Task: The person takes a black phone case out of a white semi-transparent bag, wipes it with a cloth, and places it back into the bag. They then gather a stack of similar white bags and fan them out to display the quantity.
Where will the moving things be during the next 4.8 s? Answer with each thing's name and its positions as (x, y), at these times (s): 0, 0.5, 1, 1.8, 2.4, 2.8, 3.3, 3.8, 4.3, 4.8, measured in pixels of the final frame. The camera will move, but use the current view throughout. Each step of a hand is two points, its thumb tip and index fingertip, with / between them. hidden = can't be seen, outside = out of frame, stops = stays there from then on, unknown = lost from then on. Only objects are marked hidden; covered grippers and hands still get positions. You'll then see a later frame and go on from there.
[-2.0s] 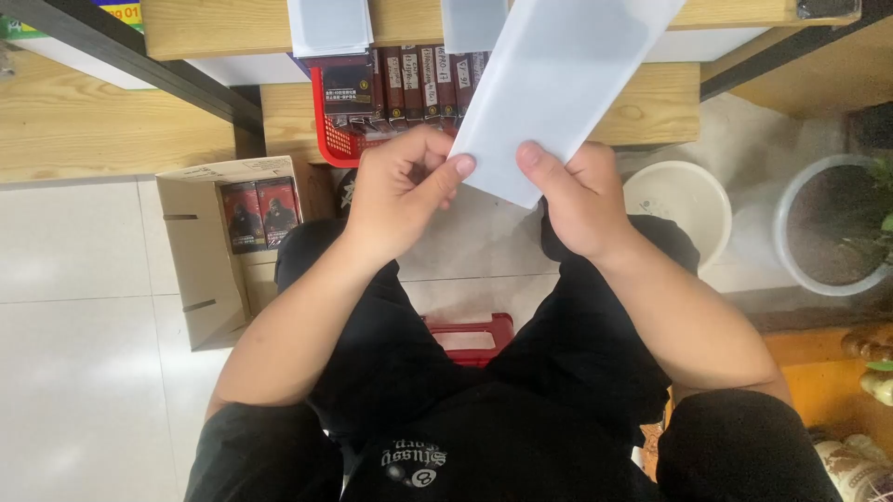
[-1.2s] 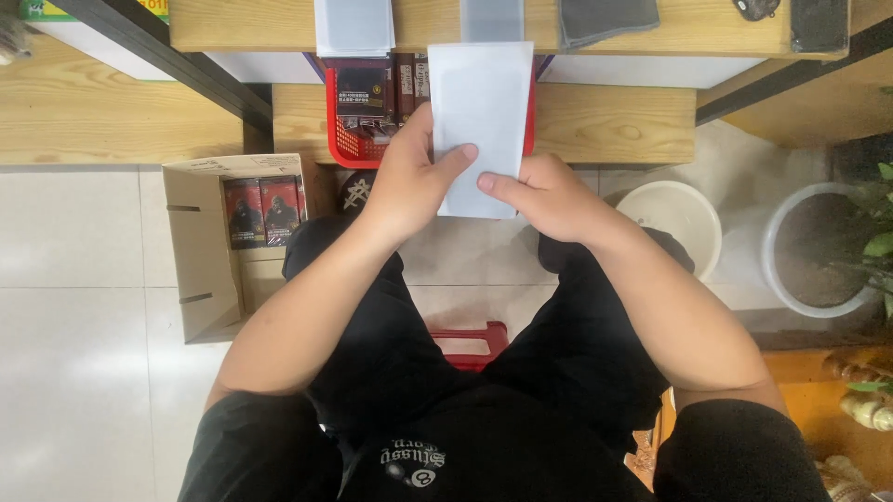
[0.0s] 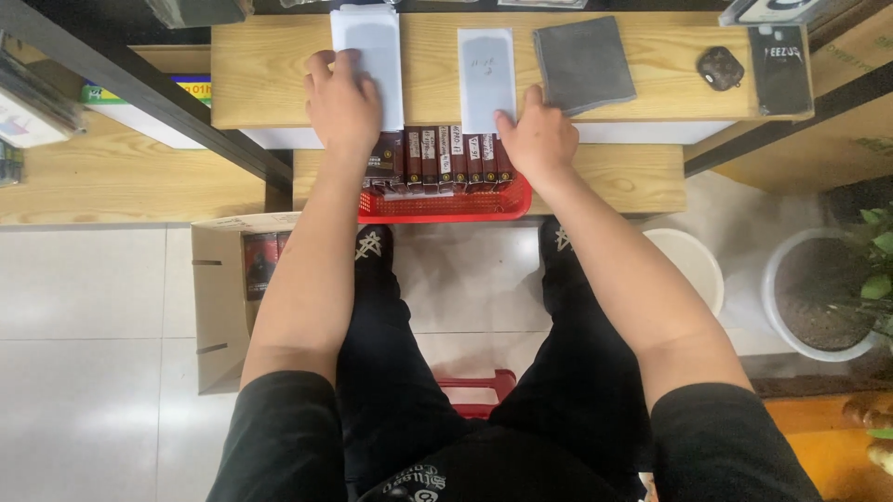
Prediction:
white sleeve with handwriting: (487, 81) (491, 86) (493, 123) (539, 195) (559, 196) (533, 233) (537, 252) (530, 271) (527, 286) (533, 279)
black screen protector with wing logo: hidden hidden hidden hidden (486, 99) (504, 160) (511, 173) (549, 173) (578, 160) (547, 190)
left hand: (360, 81)/(357, 57) (472, 121)/(466, 105) (413, 77)/(453, 61) (444, 166)/(535, 176) (452, 168)/(524, 187) (469, 213)/(521, 209) (484, 222)/(535, 236) (498, 256)/(537, 260) (502, 272)/(530, 280) (488, 229)/(565, 240)
right hand: (499, 111)/(528, 104) (510, 120)/(517, 108) (498, 173)/(481, 162) (471, 237)/(468, 247) (473, 212)/(465, 206) (546, 150)/(529, 143) (526, 171)/(532, 183) (595, 117)/(584, 125) (646, 92)/(580, 79) (617, 111)/(549, 100)

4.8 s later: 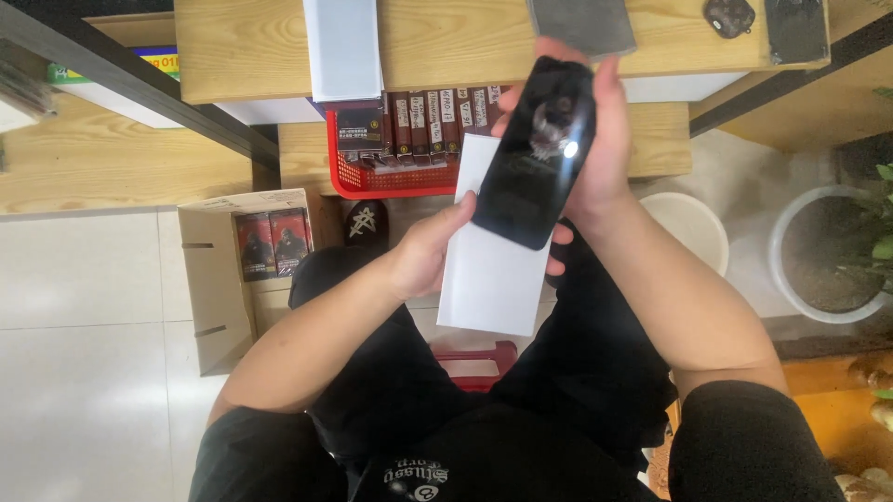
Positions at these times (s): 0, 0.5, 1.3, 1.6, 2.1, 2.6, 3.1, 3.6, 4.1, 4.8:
white sleeve with handwriting: (495, 254) (475, 302) (449, 269) (429, 258) (431, 72) (420, 262) (426, 274) (422, 273) (448, 89) (439, 135)
black screen protector with wing logo: (536, 153) (486, 209) (446, 173) (427, 161) (401, 148) (430, 161) (455, 180) (454, 179) (407, 147) (462, 195)
left hand: (471, 199)/(557, 207) (453, 175)/(534, 204) (403, 143)/(473, 129) (381, 133)/(442, 114) (349, 125)/(424, 113) (381, 136)/(447, 114) (416, 157)/(470, 144) (411, 154)/(490, 170) (348, 123)/(436, 118) (432, 162)/(499, 199)
right hand: (611, 59)/(536, 51) (524, 120)/(485, 124) (475, 187)/(440, 123) (451, 240)/(411, 176) (430, 312)/(376, 253) (442, 263)/(398, 205) (485, 203)/(444, 132) (490, 177)/(473, 89) (423, 298)/(374, 246) (493, 199)/(458, 121)

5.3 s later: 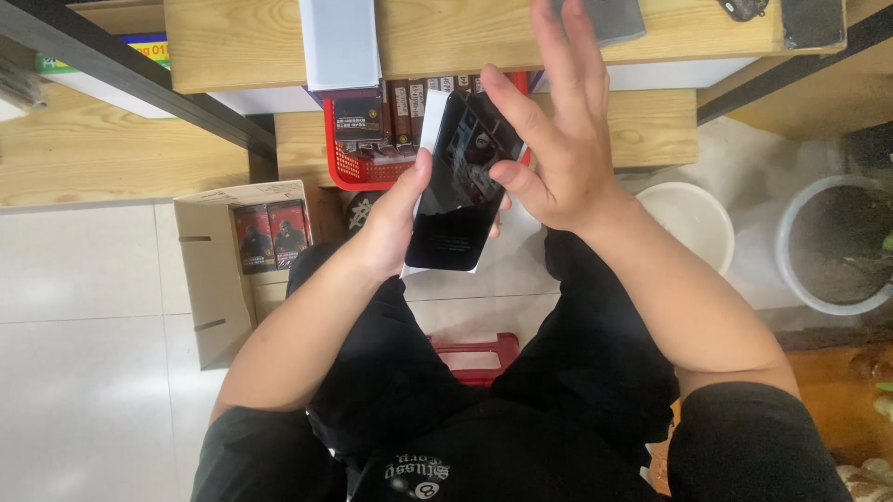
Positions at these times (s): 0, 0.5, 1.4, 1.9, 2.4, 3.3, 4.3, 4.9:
white sleeve with handwriting: (431, 123) (465, 84) (447, 141) (441, 135) (430, 129) (394, 122) (420, 258) (434, 244)
black screen protector with wing logo: (465, 181) (418, 139) (465, 189) (466, 188) (460, 182) (444, 169) (422, 153) (394, 140)
left hand: (427, 148)/(505, 177) (359, 114)/(446, 107) (436, 160)/(505, 203) (428, 166)/(503, 187) (423, 169)/(493, 189) (391, 158)/(484, 160) (370, 138)/(457, 127) (335, 128)/(409, 87)
right hand: (502, 170)/(483, 77) (422, 302)/(373, 239) (479, 210)/(448, 125) (481, 194)/(459, 106) (489, 181)/(476, 89) (490, 172)/(494, 67) (478, 181)/(467, 93) (468, 203)/(442, 122)

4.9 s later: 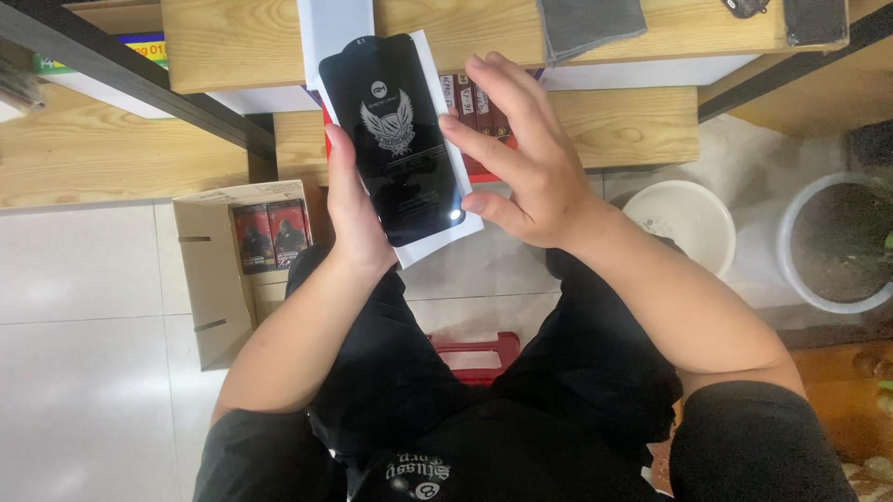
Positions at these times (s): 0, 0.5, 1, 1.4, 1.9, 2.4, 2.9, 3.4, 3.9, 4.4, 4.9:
white sleeve with handwriting: (433, 244) (426, 237) (418, 228) (410, 222) (400, 228) (397, 233) (432, 208) (432, 207) (394, 232) stops
black screen protector with wing logo: (392, 139) (375, 137) (362, 131) (351, 128) (352, 129) (357, 130) (358, 129) (359, 129) (353, 127) stops
left hand: (332, 128)/(406, 86) (310, 124)/(425, 99) (296, 121)/(416, 109) (283, 120)/(396, 100) (285, 118)/(397, 104) (296, 117)/(403, 106) (311, 116)/(400, 104) (307, 116)/(400, 105) (294, 115)/(390, 99) (295, 114)/(398, 105) (293, 114)/(400, 101)
right hand: (467, 203)/(440, 121) (465, 216)/(433, 144) (460, 233)/(433, 167) (463, 248)/(433, 187) (452, 266)/(418, 211) (438, 276)/(398, 220) (438, 282)/(396, 226) (432, 275)/(393, 224) (430, 262)/(402, 217) (421, 251)/(405, 214) (423, 253)/(404, 214)

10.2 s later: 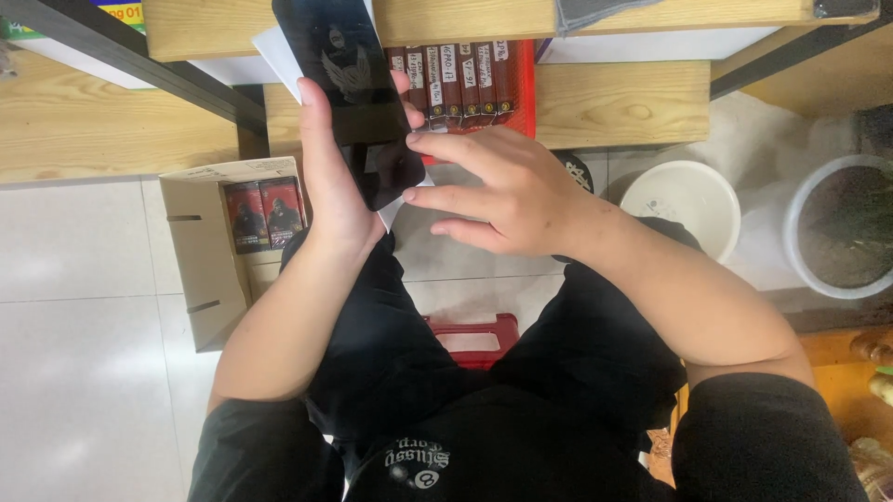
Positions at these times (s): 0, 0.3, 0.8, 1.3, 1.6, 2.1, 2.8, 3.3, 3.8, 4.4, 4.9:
white sleeve with handwriting: (279, 59) (281, 57) (282, 55) (273, 56) (389, 211) (386, 217) (362, 80) (413, 107) (356, 76) (436, 118) (427, 116)
black screen protector with wing logo: (353, 91) (354, 91) (355, 91) (348, 92) (335, 98) (341, 100) (426, 134) (455, 164) (417, 126) (465, 176) (465, 164)
left hand: (301, 88)/(406, 86) (301, 89)/(406, 85) (302, 90)/(408, 86) (291, 86)/(397, 78) (272, 90)/(375, 69) (271, 89)/(398, 79) (367, 112)/(444, 89) (418, 146)/(496, 142) (353, 102)/(446, 96) (436, 160)/(499, 145) (435, 153)/(492, 163)
right hand: (426, 221)/(411, 195) (428, 218)/(416, 195) (429, 217)/(417, 191) (428, 216)/(420, 192) (427, 216)/(415, 189) (421, 251)/(395, 198) (455, 245)/(400, 180) (496, 165)/(481, 59) (419, 285)/(367, 224) (483, 190)/(461, 94) (497, 149)/(495, 36)

